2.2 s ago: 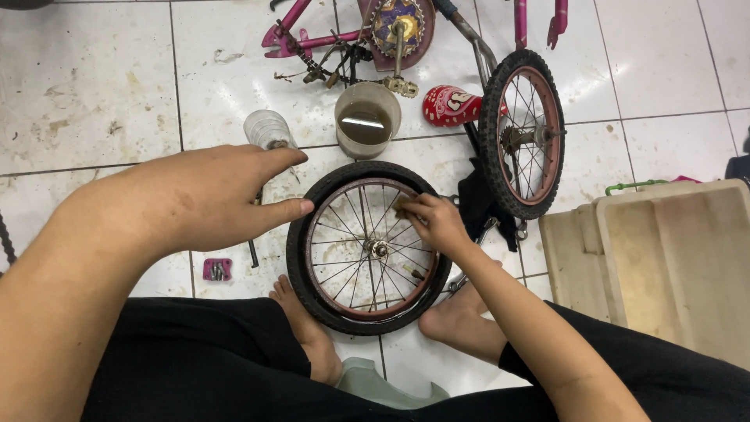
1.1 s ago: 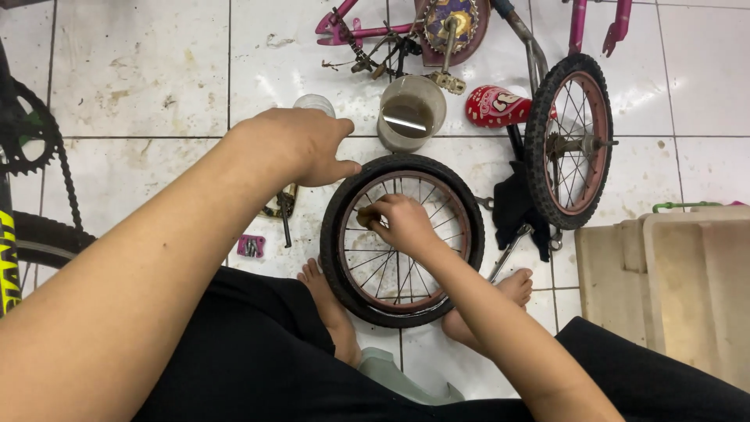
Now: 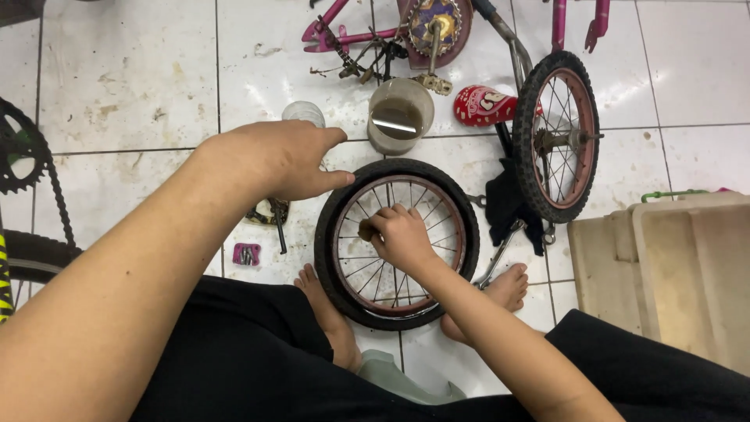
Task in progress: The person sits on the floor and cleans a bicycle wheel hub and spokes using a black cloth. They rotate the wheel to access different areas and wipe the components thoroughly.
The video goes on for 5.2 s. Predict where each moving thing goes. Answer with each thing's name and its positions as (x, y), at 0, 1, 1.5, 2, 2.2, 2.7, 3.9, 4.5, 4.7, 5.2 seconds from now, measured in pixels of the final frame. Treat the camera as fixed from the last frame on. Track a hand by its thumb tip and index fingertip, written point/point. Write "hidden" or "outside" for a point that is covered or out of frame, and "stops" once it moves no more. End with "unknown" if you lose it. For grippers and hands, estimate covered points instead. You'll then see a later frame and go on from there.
small brown scrubbing sponge: (368, 230) (359, 238) (361, 256) (382, 255) (383, 260) (367, 258) (401, 274) (424, 242) (422, 243) (439, 255)
right hand: (373, 235)/(371, 233) (364, 236)/(362, 238) (371, 260)/(362, 254) (386, 250)/(387, 256) (387, 255)/(386, 258) (364, 257)/(373, 256) (404, 272)/(401, 274) (431, 248)/(426, 238) (431, 249)/(426, 238) (448, 262)/(448, 253)

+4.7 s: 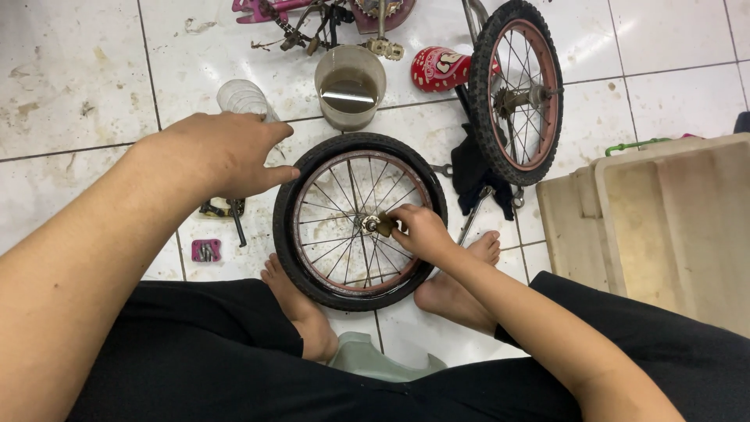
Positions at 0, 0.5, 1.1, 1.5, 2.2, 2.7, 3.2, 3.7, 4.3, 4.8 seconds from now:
small brown scrubbing sponge: (386, 225) (407, 235) (380, 249) (391, 267) (385, 167) hidden hidden hidden hidden hidden
black cloth: (469, 163) (469, 163) (469, 163) (469, 163) (469, 163) (469, 163) (460, 169) (455, 169) (326, 213) (346, 176)
left hand: (286, 171)/(279, 137) (289, 171)/(276, 140) (291, 171)/(277, 141) (289, 172)/(278, 140) (291, 148)/(282, 112) (300, 166)/(290, 135) (280, 167)/(272, 137) (291, 176)/(282, 147) (359, 209)/(363, 176) (328, 174)/(333, 161)
right hand: (395, 230)/(390, 220) (416, 241)/(416, 232) (389, 255)/(386, 249) (398, 271)/(398, 266) (395, 176)/(391, 169) (383, 125)/(383, 112) (454, 201)/(459, 179) (454, 181)/(459, 186) (372, 173)/(383, 121) (401, 160)/(401, 143)

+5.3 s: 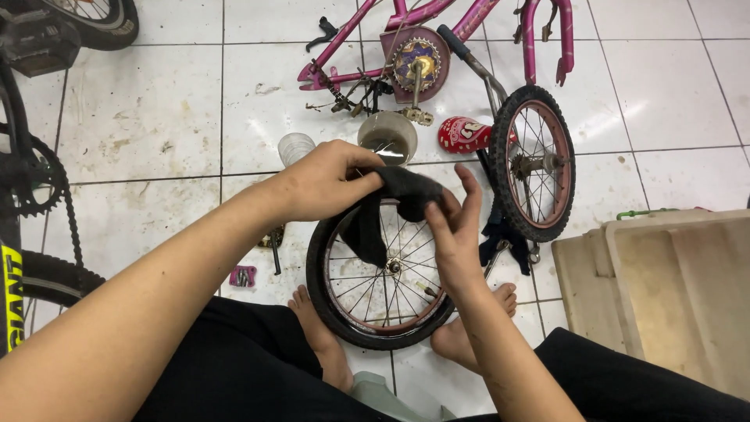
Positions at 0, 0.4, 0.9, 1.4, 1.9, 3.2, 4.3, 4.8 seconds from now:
black cloth: (384, 205) (407, 223) (351, 224) (341, 258) (330, 283) (325, 270) (319, 248) (331, 300)
left hand: (376, 180)/(391, 173) (335, 190)/(337, 175) (322, 202)/(319, 179) (327, 208)/(320, 184) (328, 208)/(318, 181) (327, 204)/(316, 185) (331, 212)/(322, 188) (325, 211)/(319, 186)
right hand: (430, 209)/(459, 173) (418, 204)/(419, 188) (343, 244)/(344, 220) (327, 268)/(327, 241) (331, 313)/(321, 286) (337, 271)/(325, 262) (331, 255)/(327, 244) (334, 312)/(326, 297)

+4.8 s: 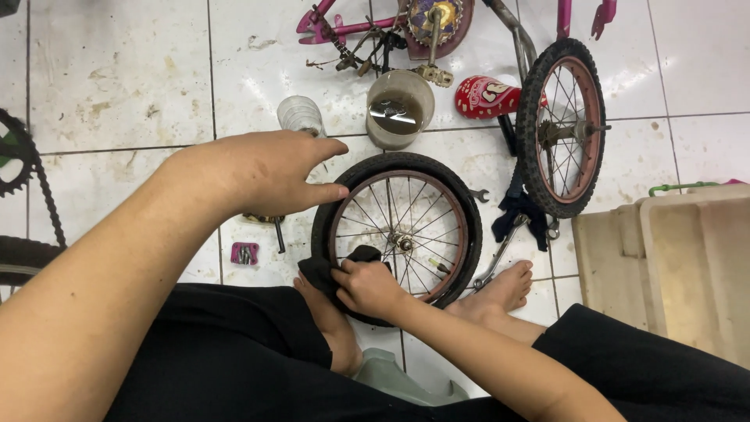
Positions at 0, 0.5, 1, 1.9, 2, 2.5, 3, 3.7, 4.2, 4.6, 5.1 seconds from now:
black cloth: (340, 279) (399, 310) (455, 270) (423, 289) (422, 288) (448, 219) (396, 206) (388, 199) (448, 215) (415, 192) (373, 208)
left hand: (337, 189)/(329, 159) (335, 195)/(324, 163) (327, 197)/(322, 156) (329, 200)/(323, 156) (330, 198)/(324, 156) (333, 196)/(329, 160) (333, 185)/(324, 155) (332, 186)/(326, 157) (342, 196)/(335, 164) (416, 203)/(411, 167) (310, 358)/(333, 270)
right hand: (341, 289)/(333, 274) (420, 327)/(403, 313) (475, 281)/(473, 269) (415, 331)/(411, 315) (416, 328)/(412, 313) (463, 222)/(467, 215) (354, 213)/(352, 195) (400, 185)/(401, 170) (479, 202)/(482, 191) (423, 191)/(419, 174) (348, 251)/(347, 239)

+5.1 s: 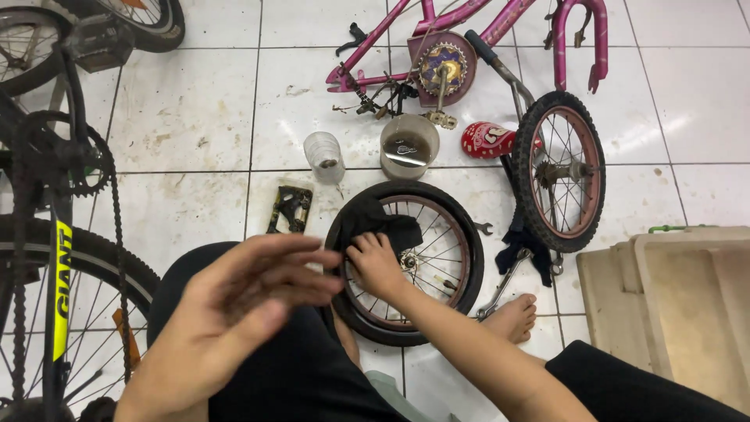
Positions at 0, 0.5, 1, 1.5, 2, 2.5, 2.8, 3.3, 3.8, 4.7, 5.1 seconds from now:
black cloth: (377, 226) (374, 254) (379, 267) (370, 260) (369, 273) (364, 258) (358, 247) (392, 293) (479, 237) (426, 201) (428, 206)
small bicycle wheel with pink rim and black tire: (404, 263) (404, 263) (404, 263) (404, 263) (399, 249) (391, 246) (395, 244) (397, 243) (394, 245) (406, 245) (401, 249)
left hand: (288, 305)/(314, 243) (180, 391)/(191, 355) (335, 200)/(333, 187) (329, 178)/(323, 164) (331, 231)/(316, 208) (331, 219)/(324, 209) (334, 219)/(327, 209) (331, 223)/(325, 212) (329, 221)/(323, 212) (343, 197)/(341, 212) (334, 205)/(335, 231)
right hand: (352, 264)/(351, 252) (379, 253)/(373, 231) (354, 248)/(349, 223) (352, 275)/(333, 253) (348, 296)/(335, 283) (353, 228)/(344, 216) (346, 261)/(330, 235) (391, 329)/(376, 320) (474, 251)/(472, 247) (380, 225)/(382, 202) (388, 231)/(389, 202)

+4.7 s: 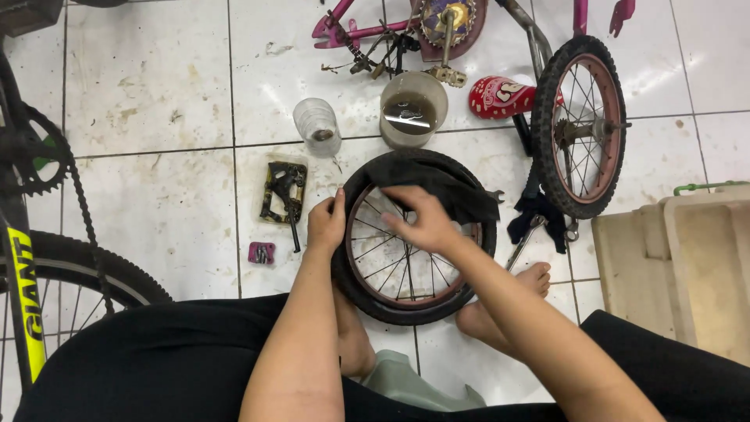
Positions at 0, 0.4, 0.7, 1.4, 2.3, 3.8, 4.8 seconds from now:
black cloth: (434, 190) (434, 193) (443, 182) (469, 257) (362, 208) (425, 244) (430, 239)
left hand: (341, 187)/(339, 201) (331, 196)/(334, 223) (332, 195)/(334, 223) (331, 194)/(337, 220) (337, 187)/(336, 202) (334, 189)/(336, 215) (337, 188)/(338, 208)
right hand: (385, 218)/(384, 192) (392, 222)/(392, 190) (439, 214)/(437, 179) (482, 272)/(479, 261) (363, 215)/(373, 186) (420, 235)/(411, 215) (437, 221)/(423, 222)

